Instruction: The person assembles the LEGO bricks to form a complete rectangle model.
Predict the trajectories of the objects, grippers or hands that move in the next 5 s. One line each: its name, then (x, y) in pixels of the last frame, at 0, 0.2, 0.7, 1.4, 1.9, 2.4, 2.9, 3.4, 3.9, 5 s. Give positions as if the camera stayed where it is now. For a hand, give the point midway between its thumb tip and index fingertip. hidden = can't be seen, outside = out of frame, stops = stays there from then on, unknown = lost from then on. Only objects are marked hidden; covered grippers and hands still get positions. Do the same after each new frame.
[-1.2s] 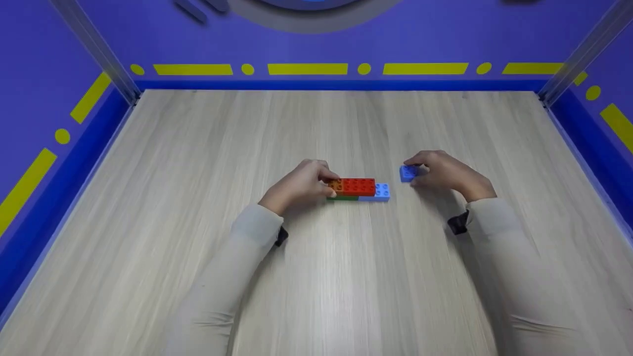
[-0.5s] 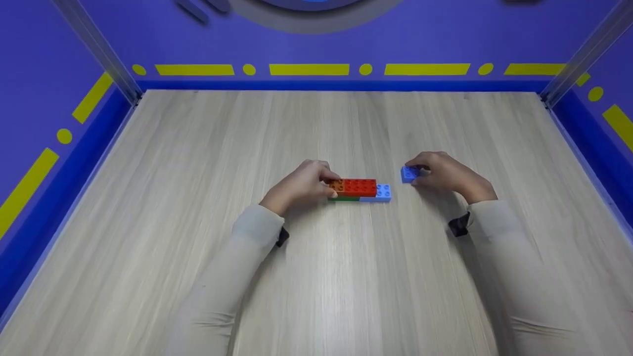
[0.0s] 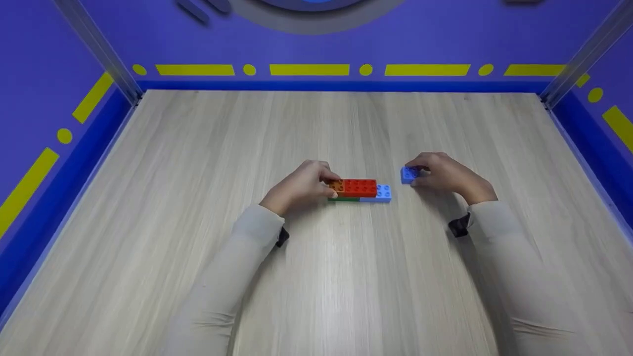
small blue square LEGO brick: (409, 175) (408, 176) (403, 174) (394, 178) (388, 182) (387, 185) stops
right hand: (413, 180) (412, 180) (408, 178) (398, 183) (393, 187) (390, 190) stops

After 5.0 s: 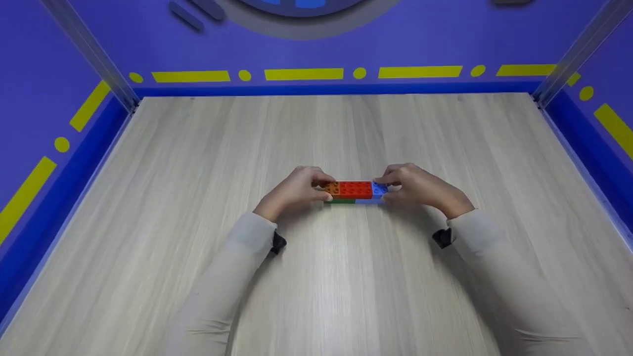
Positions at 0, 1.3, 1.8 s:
small blue square LEGO brick: (380, 190) (377, 172) (375, 166)
multicolored LEGO brick assembly: (355, 193) (354, 177) (353, 171)
left hand: (338, 194) (333, 171) (332, 166)
right hand: (382, 194) (381, 174) (380, 166)

